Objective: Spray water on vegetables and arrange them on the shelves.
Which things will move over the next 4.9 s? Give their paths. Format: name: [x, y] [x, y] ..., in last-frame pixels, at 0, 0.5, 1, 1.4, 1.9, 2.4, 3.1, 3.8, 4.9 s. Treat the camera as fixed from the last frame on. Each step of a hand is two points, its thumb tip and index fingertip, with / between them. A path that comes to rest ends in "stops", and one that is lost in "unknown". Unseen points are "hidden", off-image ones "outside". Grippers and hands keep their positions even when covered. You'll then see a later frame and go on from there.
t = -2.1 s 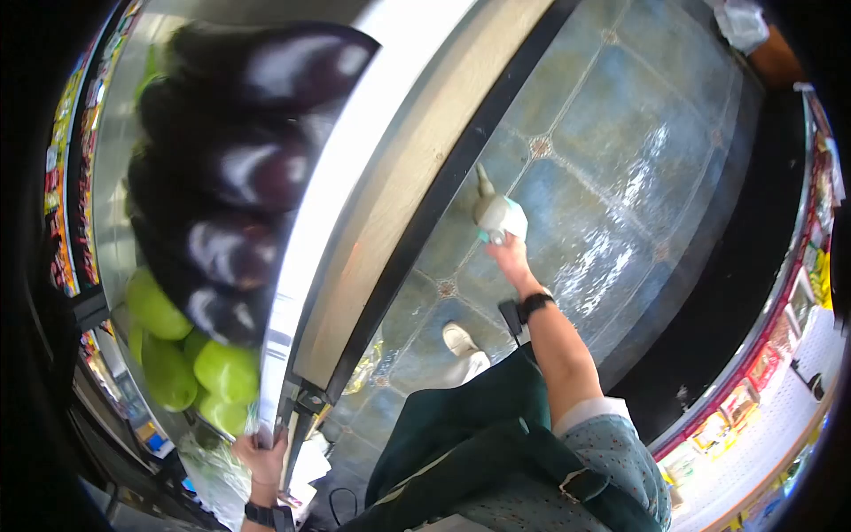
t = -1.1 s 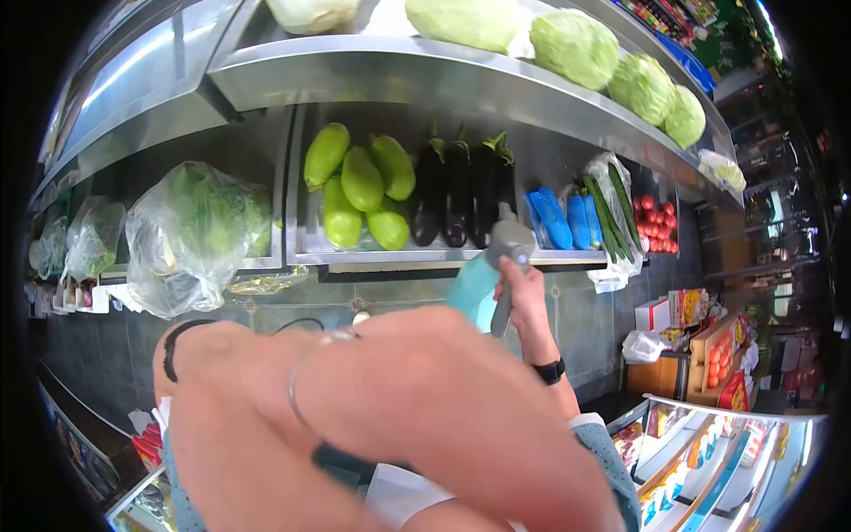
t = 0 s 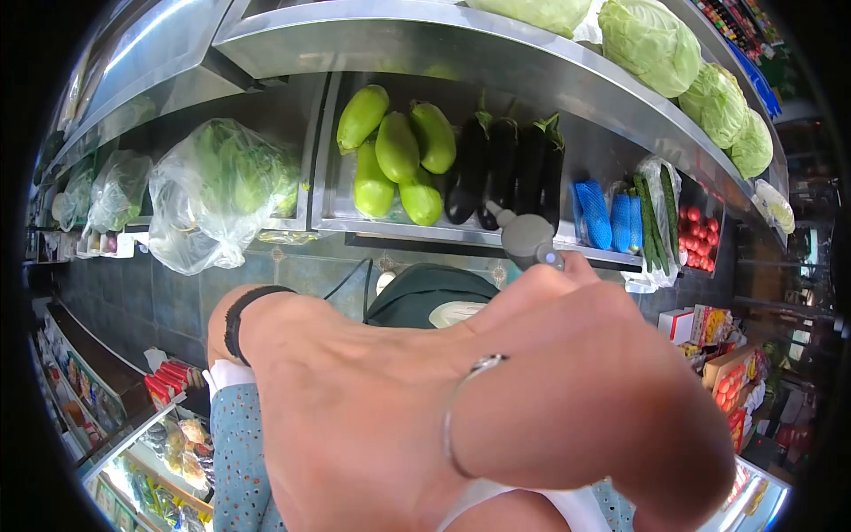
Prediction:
teal spray bottle with grey head: [527, 245] [553, 266] [565, 284] [571, 244] [522, 258] [554, 278] [481, 242] [446, 230] [425, 256]
left hand: outside outside [234, 483]/[217, 355] [200, 348]/[234, 211] [205, 332]/[276, 251] [219, 301]/[289, 243] [215, 301]/[278, 252] [189, 313]/[236, 267] [190, 303]/[237, 269]
right hand: [535, 259]/[543, 271] [560, 279]/[564, 292] [583, 264]/[582, 278] [586, 208]/[588, 224] [523, 254]/[531, 263] [559, 261]/[561, 273] [487, 236]/[496, 247] [443, 222]/[462, 232] [418, 253]/[436, 262]

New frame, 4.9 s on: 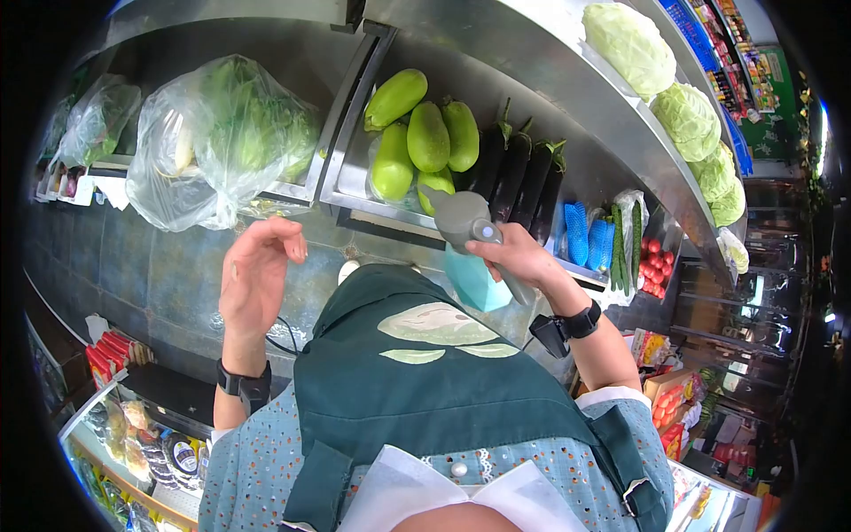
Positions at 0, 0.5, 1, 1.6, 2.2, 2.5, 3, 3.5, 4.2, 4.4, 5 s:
teal spray bottle with grey head: [472, 247] [483, 260] [470, 198] [447, 182] [491, 227] [492, 258] [519, 295] [554, 284] [549, 306] [526, 304] [413, 311]
left hand: [229, 260]/[296, 225] [262, 244]/[327, 215] [225, 262]/[287, 231] [192, 277]/[248, 238] [219, 251]/[279, 223] [247, 233]/[308, 215] [315, 249]/[367, 230] [479, 322]/[488, 292] [468, 402]/[472, 355] [426, 424]/[434, 377] [314, 431]/[330, 398]
right hand: [468, 243]/[479, 254] [484, 258]/[490, 267] [478, 175]/[486, 194] [454, 138]/[466, 160] [512, 193]/[512, 212] [499, 256]/[502, 266] [540, 276]/[537, 286] [560, 295]/[558, 298] [558, 306]/[550, 311] [551, 298]/[534, 309] [429, 318]/[429, 315]

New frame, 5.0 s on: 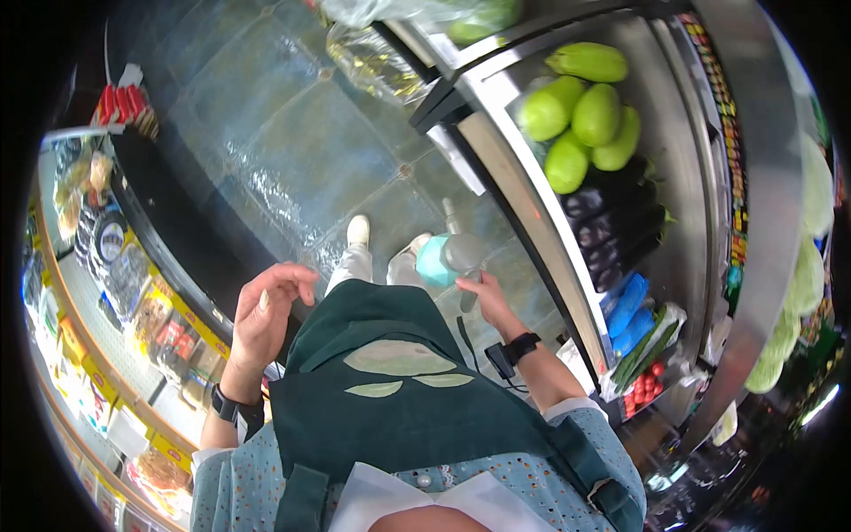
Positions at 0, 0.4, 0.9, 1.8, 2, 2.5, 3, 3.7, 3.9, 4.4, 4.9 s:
teal spray bottle with grey head: [449, 258] [457, 234] [500, 203] hidden hidden hidden hidden hidden hidden hidden hidden
light green zucchini: [596, 114] [596, 114] [596, 114] [596, 114] [596, 114] [596, 114] [608, 116] [619, 115] [650, 140] [657, 206] [668, 200]
light green zucchini: [618, 141] [618, 141] [618, 141] [618, 141] [618, 141] [618, 141] [627, 141] [602, 142] [636, 171] [647, 233] [666, 235]
light green zucchini: [549, 109] [549, 109] [549, 109] [549, 109] [549, 109] [549, 109] [549, 109] [549, 109] [549, 109] [549, 109] [574, 104]
left hand: [265, 300]/[316, 274] [292, 243]/[318, 244] [328, 226]/[336, 235] [434, 230]/[438, 230] [519, 241]/[516, 237] [564, 184]/[563, 168] [599, 128]/[590, 91] [613, 123]/[598, 86] [635, 140]/[622, 109] [628, 219]/[639, 173] [585, 131]/[581, 86]
right hand: [460, 277]/[460, 274] [458, 245]/[460, 243] [505, 203]/[506, 207] [460, 253]/[460, 238] [503, 275]/[500, 252] [614, 252]/[614, 239] [634, 158]/[652, 152] [611, 135]/[639, 127] [653, 168]/[665, 160] [647, 232]/[672, 236] [638, 186]/[661, 168]

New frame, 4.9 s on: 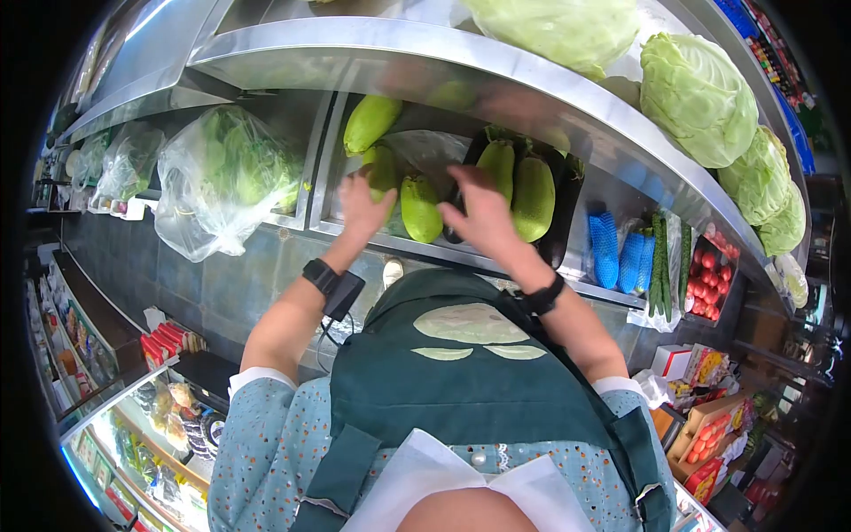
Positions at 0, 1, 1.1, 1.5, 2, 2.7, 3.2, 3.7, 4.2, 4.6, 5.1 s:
light green zucchini: [420, 209] [561, 208] [579, 211] [489, 193] stops
light green zucchini: [379, 173] [394, 180] [401, 179] [423, 193] [377, 207] stops
clear plastic bag with purple eggplants: [503, 199] [503, 199] [503, 199] [503, 199] [503, 199] [501, 214] [515, 217] [508, 214] [471, 200] [456, 200] [457, 204]
left hand: [397, 190]/[367, 161] [396, 189]/[392, 175] [402, 188]/[400, 171] [423, 199]/[410, 172] [558, 215]/[575, 182] [548, 245]/[549, 224] [526, 228]/[533, 214] [524, 209]/[531, 203] [355, 210]/[340, 194] [359, 202]/[355, 205] [324, 136]/[334, 140]
right hand: [445, 206]/[455, 165] [552, 211]/[588, 178] [566, 211]/[602, 184] [577, 205]/[590, 192] [574, 205]/[560, 207] [548, 224]/[545, 226] [560, 248]/[559, 257] [593, 191]/[579, 176] [575, 208]/[565, 183] [556, 213]/[561, 196] [602, 188]/[596, 185]

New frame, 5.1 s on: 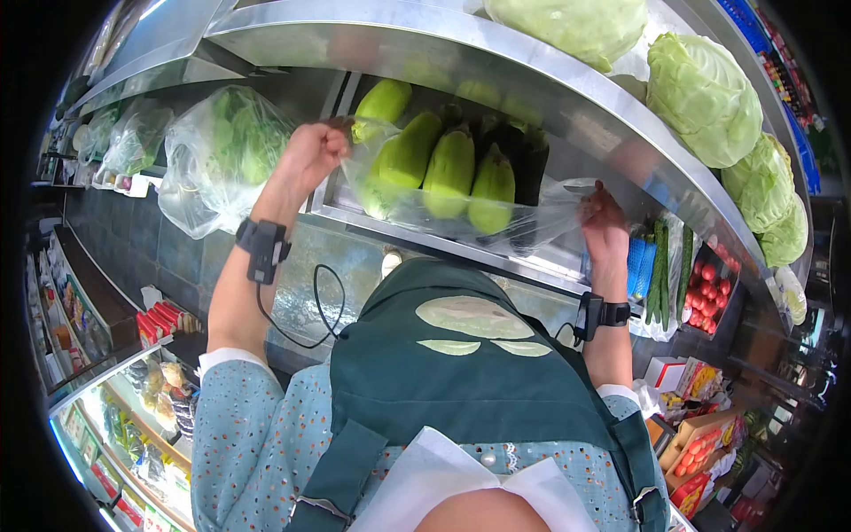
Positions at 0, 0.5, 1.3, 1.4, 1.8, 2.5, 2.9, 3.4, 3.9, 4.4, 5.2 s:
light green zucchini: [380, 106] [380, 106] [380, 106] [380, 106] [380, 106] [380, 106] [380, 106] [380, 106] [380, 106] [380, 106] [370, 121]
clear plastic bag with purple eggplants: [459, 193] [468, 177] [486, 228] [490, 219] [468, 195] [486, 188] [470, 185] [449, 176] [432, 179] [450, 185] [477, 199]
left hand: [331, 119]/[341, 123] [369, 48]/[369, 56] [151, 168]/[189, 82] [147, 146]/[205, 45] [250, 72]/[324, 10] [182, 64]/outside [249, 176]/[345, 67] [243, 214]/[373, 64] [266, 85]/[348, 14] [349, 156]/[364, 121] [383, 116]/[363, 76]
right hand: [605, 188]/[599, 185] [621, 152]/[616, 137] [740, 307]/[724, 247] [749, 303]/[738, 244] [663, 255]/[666, 199] [735, 266]/[734, 237] [654, 255]/[658, 236] [382, 205]/[379, 163] [403, 154]/[423, 140] [429, 162]/[462, 154] [539, 250]/[559, 205]

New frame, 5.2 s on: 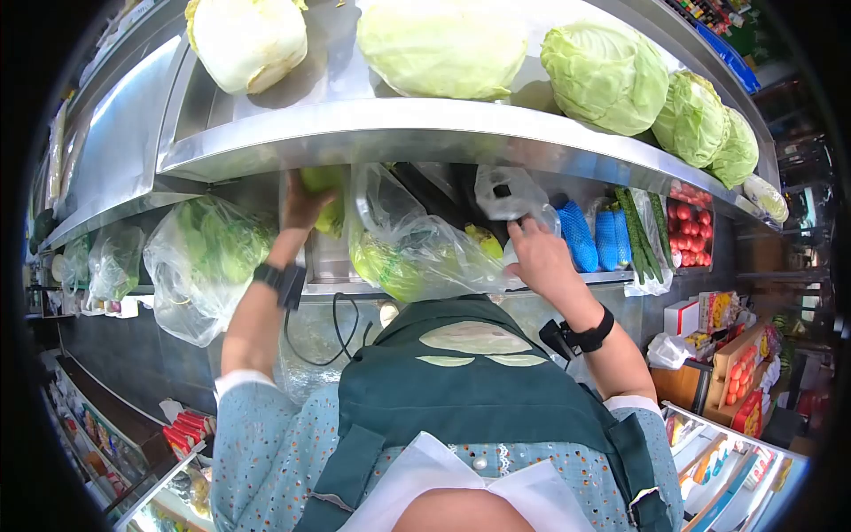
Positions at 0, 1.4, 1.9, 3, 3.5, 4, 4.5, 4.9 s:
light green zucchini: [324, 197] [457, 196] stops
clear plastic bag with purple eggplants: [441, 237] [443, 229] [436, 223] [418, 230] [422, 227] [419, 229] [420, 226] [425, 215]
left hand: [334, 188]/[305, 157] [415, 267]/[414, 231] [393, 255]/[390, 251] [356, 265]/[348, 270] [345, 269]/[323, 242] [364, 263]/[360, 224] [369, 252]/[358, 225] [358, 253]/[351, 221]
right hand: [511, 262]/[514, 216] [501, 202]/[513, 166] [438, 233]/[434, 219] [438, 275]/[418, 253] [408, 236]/[414, 198] [379, 249]/[378, 240] [372, 233]/[358, 236] [357, 245]/[391, 201]

